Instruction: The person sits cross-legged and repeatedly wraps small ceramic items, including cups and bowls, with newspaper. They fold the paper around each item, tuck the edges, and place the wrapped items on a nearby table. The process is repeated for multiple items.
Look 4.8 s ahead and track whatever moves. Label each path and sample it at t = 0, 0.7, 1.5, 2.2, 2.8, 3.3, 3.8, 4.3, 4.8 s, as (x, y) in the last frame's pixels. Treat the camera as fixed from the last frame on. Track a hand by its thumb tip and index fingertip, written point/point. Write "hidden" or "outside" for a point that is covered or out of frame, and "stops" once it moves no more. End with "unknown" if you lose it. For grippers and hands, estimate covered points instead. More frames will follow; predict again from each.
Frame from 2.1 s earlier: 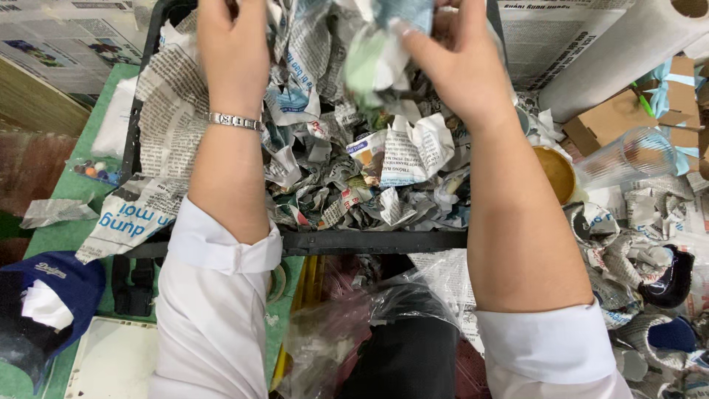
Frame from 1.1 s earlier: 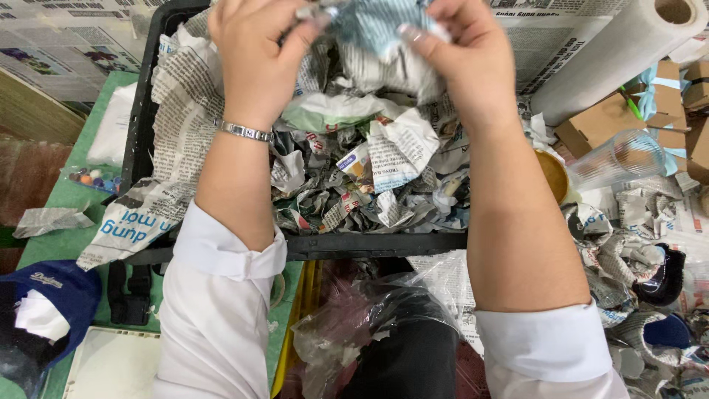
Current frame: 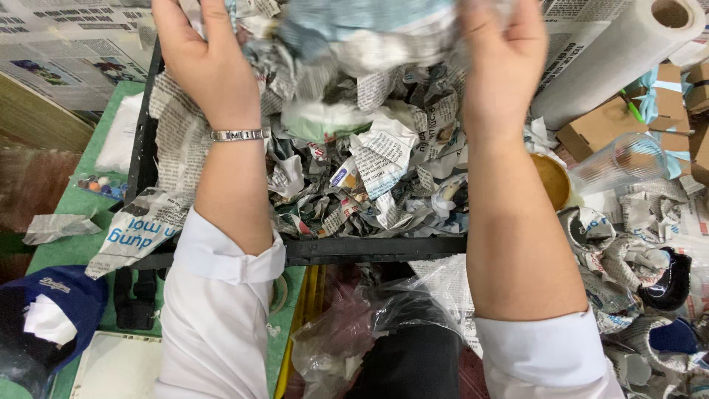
newspaper piece with light blue patch: (371, 28) (442, 24) (463, 327) (411, 362) (473, 374) (399, 320) (419, 369) (396, 325) (355, 349)
small clear glass vase: hidden hidden hidden outside outside (705, 379) outside outside outside
heap of crumpled newspaper scraps: (332, 153) (330, 137) (289, 100) (289, 100) (289, 100) (289, 100) (289, 100) hidden hidden
left hand: outside (271, 62)/(250, 49) (244, 97)/(244, 17) (454, 383)/(463, 370) (457, 332)/(460, 313) (454, 335)/(461, 306) (425, 362)/(432, 318) (396, 340)/(384, 333) (371, 344)/(366, 330)
right hand: (467, 6)/outside (616, 2)/outside (562, 369)/(540, 344) outside outside outside outside outside outside

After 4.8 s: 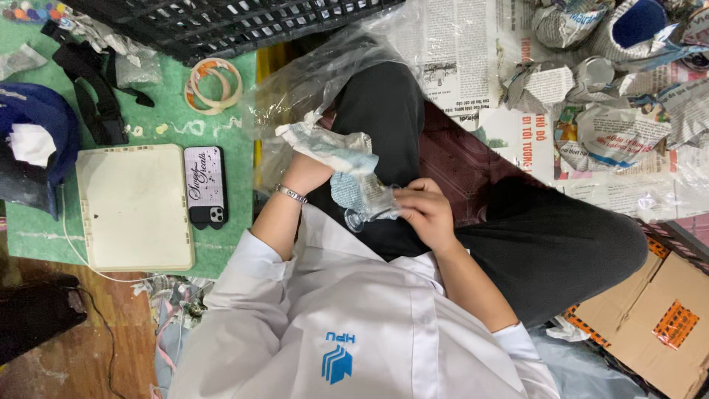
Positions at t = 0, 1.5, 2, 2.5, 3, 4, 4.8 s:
newspaper piece with light blue patch: (338, 161) (335, 167) (338, 169) (334, 177) (336, 178) (361, 146) (362, 137)
small clear glass vase: (373, 211) (381, 197) (384, 202) (378, 199) hidden hidden hidden
left hand: (351, 152)/(347, 144) (354, 238)/(357, 200) (366, 226)/(372, 205) (361, 214)/(362, 199) (370, 214)/(369, 199) (366, 181)/(363, 172) (365, 171)/(378, 146)
right hand: (394, 214)/(393, 202) (407, 200)/(402, 197) (398, 233)/(393, 203) (392, 204)/(397, 213) (388, 184)/(391, 199) (400, 208)/(404, 180) (394, 200)/(381, 184)

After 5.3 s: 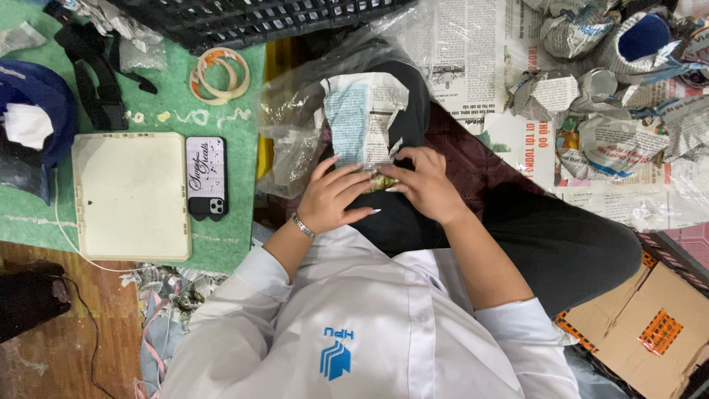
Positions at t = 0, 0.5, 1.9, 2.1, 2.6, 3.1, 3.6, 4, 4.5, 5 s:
newspaper piece with light blue patch: (363, 127) (360, 133) (360, 153) (362, 156) (370, 152) (374, 155) (374, 156) (378, 146) (372, 140) (376, 135)
left hand: (371, 205)/(369, 183) (365, 156)/(363, 151) (369, 199)/(360, 178) (370, 201)/(363, 180) (367, 195)/(360, 175) (368, 190)/(360, 173) (366, 191)/(361, 176) (370, 165)/(358, 158) (374, 161)/(371, 146) (369, 121)/(376, 94)
right hand: (392, 191)/(383, 171) (389, 189)/(398, 163) (376, 162)/(375, 148) (387, 151)/(389, 151) (394, 151)/(396, 150) (406, 155)/(402, 153) (407, 155)/(412, 142) (398, 191)/(402, 173) (391, 176)/(391, 148) (388, 171)/(388, 141)

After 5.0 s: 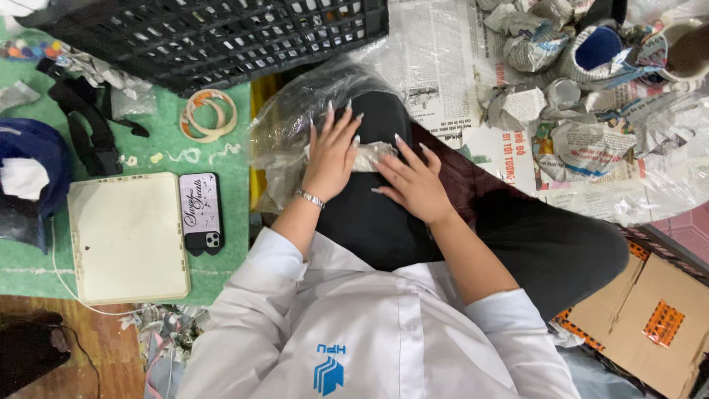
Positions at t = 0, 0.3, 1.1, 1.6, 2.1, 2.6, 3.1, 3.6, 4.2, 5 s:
newspaper piece with light blue patch: (363, 156) (360, 146) (409, 186) (423, 214) (412, 229) (435, 213) (435, 219) (428, 219) (411, 219) (474, 129)
left hand: (355, 143)/(359, 118) (351, 119)/(350, 96) (396, 181)/(403, 172) (418, 238)/(422, 229) (421, 246)/(425, 239) (432, 234)/(430, 209) (421, 239)/(422, 227) (413, 238)/(415, 223) (397, 200)/(395, 210) (464, 130)/(458, 114)
right hand: (378, 189)/(375, 160) (375, 167)/(371, 142) (426, 167)/(414, 175) (454, 246)/(439, 191) (425, 221)/(424, 211) (453, 182)/(468, 158) (476, 181)/(471, 162) (468, 185)/(461, 182) (422, 228)/(428, 199) (505, 114)/(499, 124)

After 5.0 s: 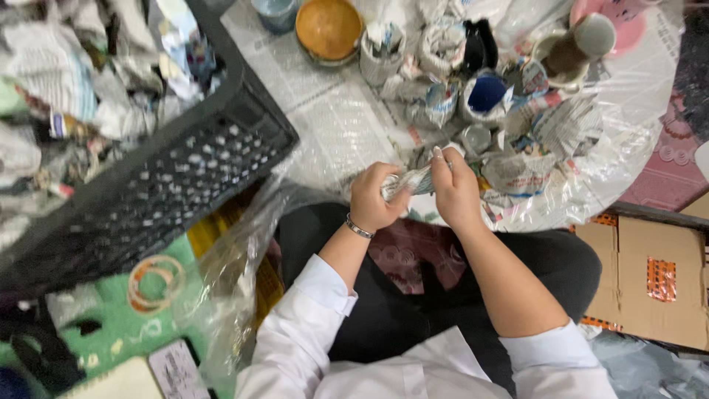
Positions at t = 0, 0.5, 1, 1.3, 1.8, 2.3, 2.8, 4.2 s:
newspaper piece with light blue patch: (414, 181) (421, 146) (435, 145) (445, 134) (458, 139) (457, 136) (449, 139) (442, 138)
left hand: (406, 186)/(395, 173) (403, 148)/(398, 155) (404, 145)/(408, 145) (420, 158)/(417, 145) (443, 171)/(439, 151) (451, 207)/(437, 154) (440, 196)/(423, 156) (424, 194)/(410, 150)
right hand: (436, 159)/(435, 167) (438, 147)/(435, 126) (450, 150)/(464, 122) (457, 140)/(465, 110) (469, 136)/(497, 128) (453, 146)/(479, 136) (450, 153)/(464, 125) (449, 153)/(451, 119)

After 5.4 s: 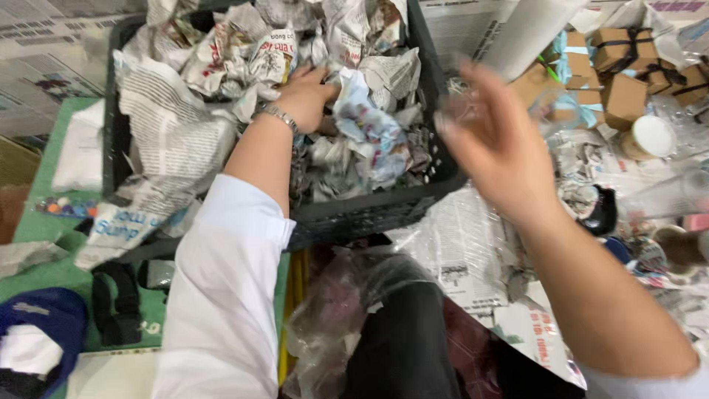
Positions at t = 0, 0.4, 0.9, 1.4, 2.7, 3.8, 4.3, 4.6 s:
newspaper sheet with photo and black headline: hidden hidden hidden hidden (368, 3) (321, 17) (273, 11) (263, 15)
heap of crumpled newspaper scraps: (288, 100) (288, 97) (259, 106) (252, 136) (265, 128) (270, 142) stops
left hand: (330, 134)/(346, 91) (337, 141)/(335, 122) (330, 85)/(331, 43) (313, 153)/(301, 158) (299, 34)/outside (311, 54)/(293, 20) outside/(202, 5) outside
right hand: (449, 134)/(469, 77) (353, 54)/(377, 25) (307, 148)/(299, 138) (339, 80)/(353, 47) outside (327, 24)/(315, 25) (352, 27)/(346, 42) (351, 31)/(345, 29)

